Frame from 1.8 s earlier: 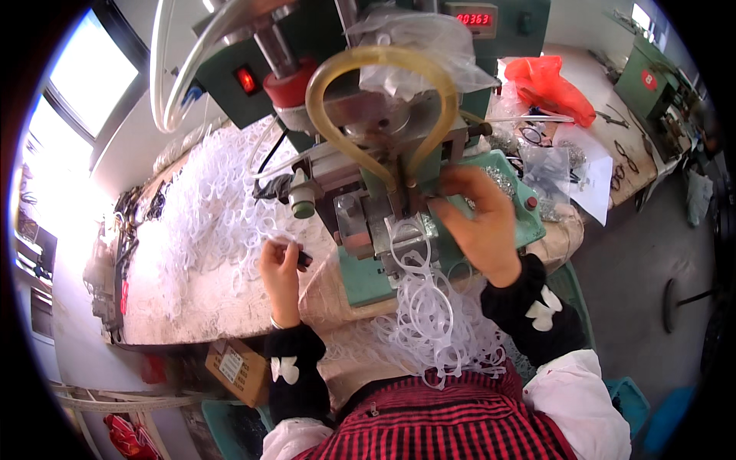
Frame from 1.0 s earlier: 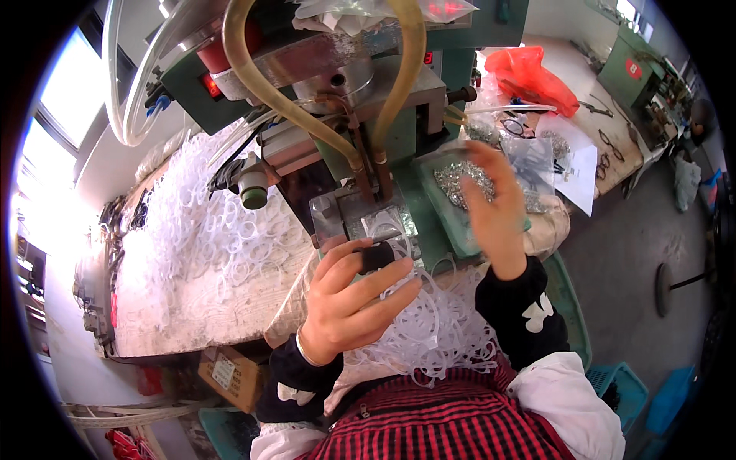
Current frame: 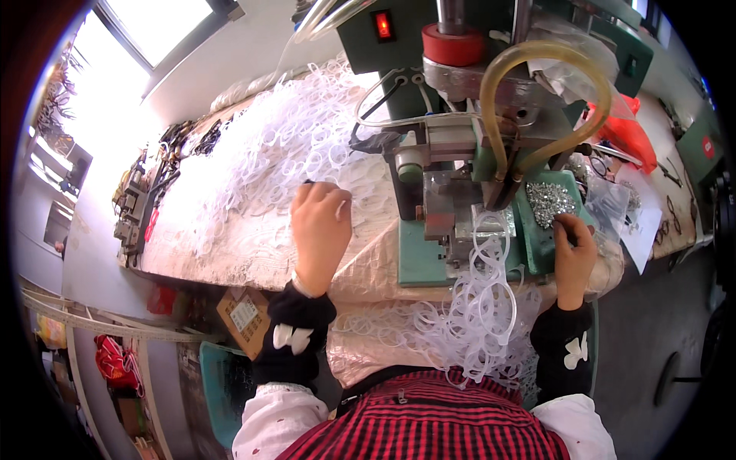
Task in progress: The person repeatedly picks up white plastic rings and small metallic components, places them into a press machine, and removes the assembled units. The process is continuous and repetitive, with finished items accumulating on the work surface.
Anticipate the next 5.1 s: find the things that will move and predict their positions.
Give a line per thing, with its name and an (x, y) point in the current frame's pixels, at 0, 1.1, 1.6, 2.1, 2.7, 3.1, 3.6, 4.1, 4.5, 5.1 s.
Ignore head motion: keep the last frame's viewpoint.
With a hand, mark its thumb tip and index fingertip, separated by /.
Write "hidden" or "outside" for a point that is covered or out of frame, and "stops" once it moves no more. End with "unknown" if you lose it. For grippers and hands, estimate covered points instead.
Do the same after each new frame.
translucent white eyeglass frame: hidden (340, 266) (506, 280) (493, 271) (493, 271) (493, 271) hidden hidden hidden hidden
translucent white eyeglass frame: hidden hidden hidden hidden (350, 225) (352, 223) (486, 280) (497, 273) (492, 276) (492, 276)
left hand: (341, 202)/(345, 199) (369, 236)/(378, 215) (482, 290)/(513, 278) (310, 231)/(311, 226) (352, 210)/(350, 217) (340, 218)/(347, 207) (466, 300)/(486, 290) (476, 290)/(501, 282) (333, 262)/(332, 251) (345, 202)/(346, 196)
right hand: (560, 229)/(561, 221) (497, 213)/(513, 175) (564, 236)/(573, 221) (558, 211)/(562, 210) (575, 247)/(578, 239) (503, 209)/(516, 180) (518, 221)/(529, 173) (558, 238)/(560, 232) (562, 229)/(566, 221) (566, 253)/(567, 243)

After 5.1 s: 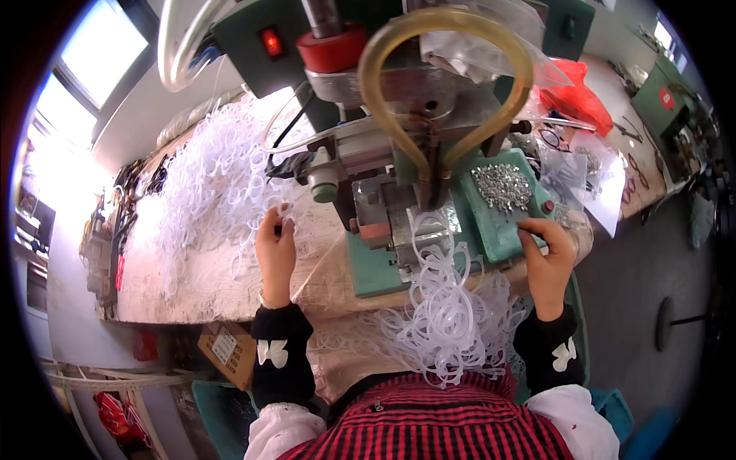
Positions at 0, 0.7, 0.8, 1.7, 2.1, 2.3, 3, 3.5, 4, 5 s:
bunch of translucent eyeglass frames: (449, 328) (449, 328) (449, 328) (449, 328) (449, 328) (449, 328) (509, 333) hidden hidden hidden
translucent white eyeglass frame: (279, 214) (317, 301) (411, 301) (292, 185) (448, 278) (440, 278) (440, 281) (440, 281) (440, 281) hidden
translucent white eyeglass frame: hidden hidden hidden hidden hidden hidden hidden hidden (250, 232) (308, 247)
left hand: (290, 221)/(289, 215) (325, 287)/(324, 267) (398, 306)/(408, 297) (315, 213)/(303, 179) (434, 291)/(460, 279) (431, 292)/(452, 276) (479, 372)/(480, 351) (228, 244)/(222, 250) (248, 227)/(249, 232) (290, 264)/(290, 236)
right hand: (524, 234)/(525, 224) (434, 210)/(445, 162) (434, 220)/(444, 168) (429, 210)/(441, 172) (539, 202)/(545, 176) (504, 204)/(511, 193) (511, 184)/(508, 177) (502, 224)/(500, 210) (434, 205)/(446, 164) (438, 207)/(448, 199)

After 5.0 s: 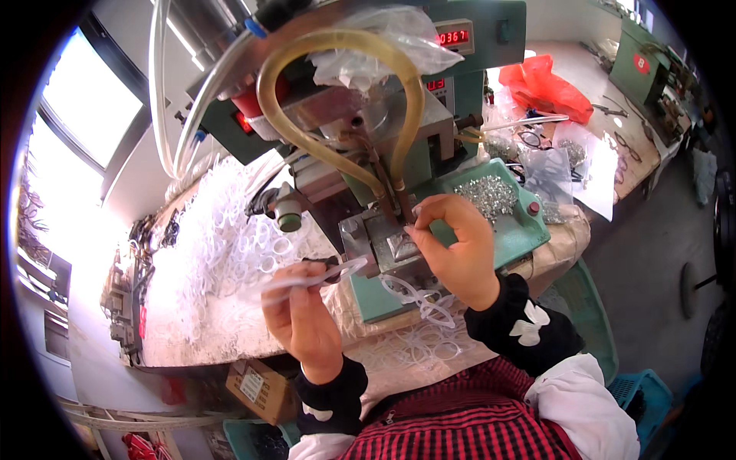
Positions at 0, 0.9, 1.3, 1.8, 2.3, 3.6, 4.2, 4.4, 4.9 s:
translucent white eyeglass frame: (305, 279) (307, 233) (427, 297) (426, 293) (426, 293) hidden hidden hidden hidden
translucent white eyeglass frame: hidden hidden hidden hidden hidden (406, 305) (428, 294) stops
left hand: (293, 295)/(290, 272) (311, 242)/(306, 224) (416, 306)/(438, 292) (393, 292)/(361, 266) (296, 302)/(293, 294) (391, 281)/(409, 300) (433, 269)/(452, 291) (414, 330)/(435, 335) (268, 273)/(267, 273)
right hand: (419, 231)/(426, 222) (408, 230)/(420, 195) (494, 201)/(498, 169) (497, 220)/(499, 217) (506, 210)/(501, 201) (466, 231)/(456, 205) (491, 225)/(491, 219) (498, 220)/(497, 213) (495, 219)/(491, 210)

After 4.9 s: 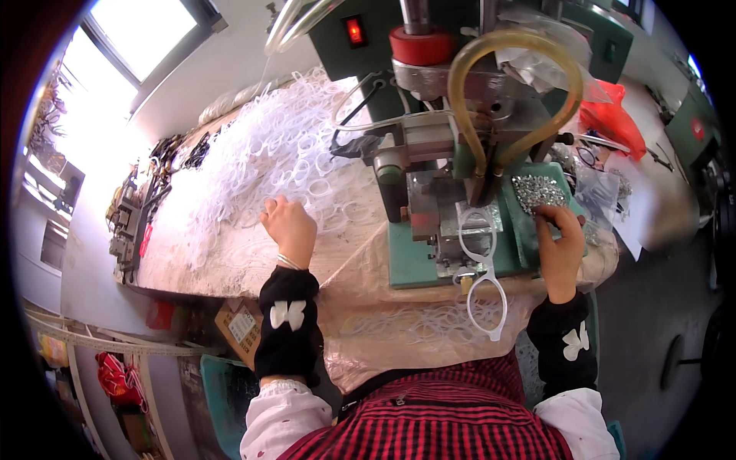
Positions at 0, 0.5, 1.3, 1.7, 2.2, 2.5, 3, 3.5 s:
translucent white eyeglass frame: hidden (308, 189) (474, 268) (479, 266) stops
translucent white eyeglass frame: hidden hidden hidden hidden hidden (326, 234) (362, 246) (352, 311)
left hand: (298, 214)/(297, 214) (313, 174)/(310, 193) (500, 342)/(475, 318) (515, 327)/(492, 306) (293, 248)/(283, 239) (336, 234)/(332, 228) (343, 220)/(354, 225) (335, 269)/(368, 288)
right hand: (545, 221)/(545, 212) (515, 215)/(516, 200) (518, 204)/(525, 171) (554, 236)/(557, 229) (551, 222)/(553, 215) (551, 230)/(552, 223) (498, 207)/(502, 192) (483, 210)/(494, 176)

